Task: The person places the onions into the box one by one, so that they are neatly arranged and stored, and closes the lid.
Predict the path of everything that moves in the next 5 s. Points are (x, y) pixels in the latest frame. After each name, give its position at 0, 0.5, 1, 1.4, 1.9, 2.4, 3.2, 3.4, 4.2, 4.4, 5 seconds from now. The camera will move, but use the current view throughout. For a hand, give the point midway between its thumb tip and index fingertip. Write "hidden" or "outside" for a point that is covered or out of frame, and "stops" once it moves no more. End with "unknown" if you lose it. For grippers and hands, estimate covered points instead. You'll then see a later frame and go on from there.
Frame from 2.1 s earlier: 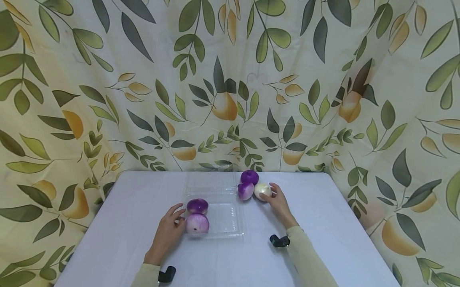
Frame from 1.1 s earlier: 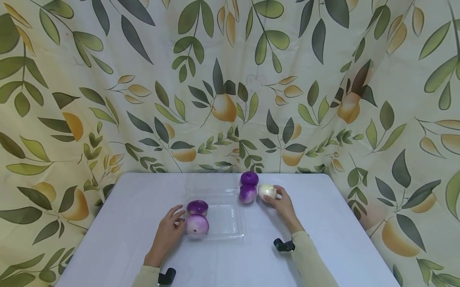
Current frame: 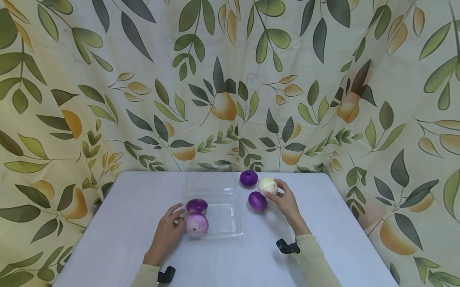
white onion: (268, 187) (264, 188) (259, 190) (254, 193) (248, 197) (240, 203) (231, 208) (229, 211) (221, 220) stops
right hand: (278, 185) (274, 186) (269, 188) (264, 191) (257, 196) (249, 202) (241, 207) (238, 209) (229, 218) (228, 218) (227, 221)

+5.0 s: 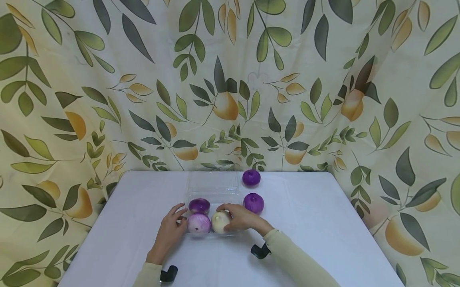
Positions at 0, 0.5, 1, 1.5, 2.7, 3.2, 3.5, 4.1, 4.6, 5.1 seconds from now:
right hand: (230, 221) (230, 220) (229, 219) (232, 214) (248, 198) (261, 195) (265, 196) (268, 195) (268, 196) (265, 198)

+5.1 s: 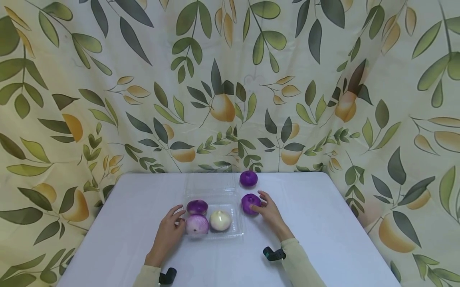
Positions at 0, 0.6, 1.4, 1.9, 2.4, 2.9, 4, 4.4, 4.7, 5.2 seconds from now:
purple onion: (251, 204) (251, 204) (256, 203) (257, 201) (257, 199) (256, 197) (246, 198) (239, 202) (235, 203) (230, 203)
right hand: (263, 198) (261, 199) (265, 199) (267, 197) (267, 195) (267, 193) (255, 193) (249, 196) (245, 197) (239, 197)

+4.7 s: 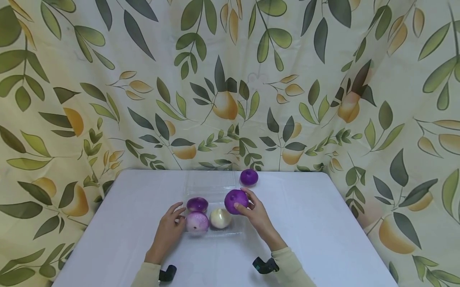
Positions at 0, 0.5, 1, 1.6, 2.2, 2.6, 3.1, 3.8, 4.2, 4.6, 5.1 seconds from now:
purple onion: (236, 202) (231, 202) (229, 198) (232, 197) (230, 198) (226, 198) (224, 200) (222, 201) (221, 202) (222, 201) (226, 202)
right hand: (246, 196) (240, 195) (237, 193) (239, 194) (235, 195) (231, 196) (229, 197) (227, 197) (228, 198) (230, 195) (231, 193)

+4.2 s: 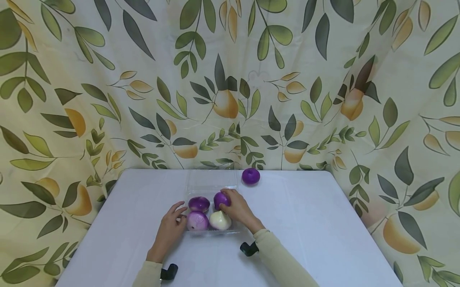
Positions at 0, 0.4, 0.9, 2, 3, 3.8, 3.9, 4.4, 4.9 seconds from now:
right hand: (229, 197) (231, 195) (232, 192) (247, 185) (260, 186) (264, 184) (265, 184) (266, 184) (267, 180)

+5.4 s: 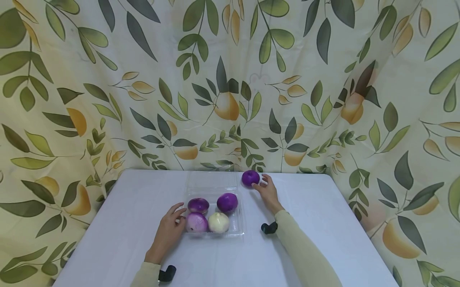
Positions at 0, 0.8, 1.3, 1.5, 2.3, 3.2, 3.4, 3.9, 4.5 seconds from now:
purple onion: (250, 179) (251, 179) (251, 179) (251, 179) (254, 180) (258, 181) (259, 182) (262, 184) (264, 188)
right hand: (266, 179) (263, 176) (262, 177) (263, 178) (265, 179) (270, 180) (271, 180) (274, 183) (275, 186)

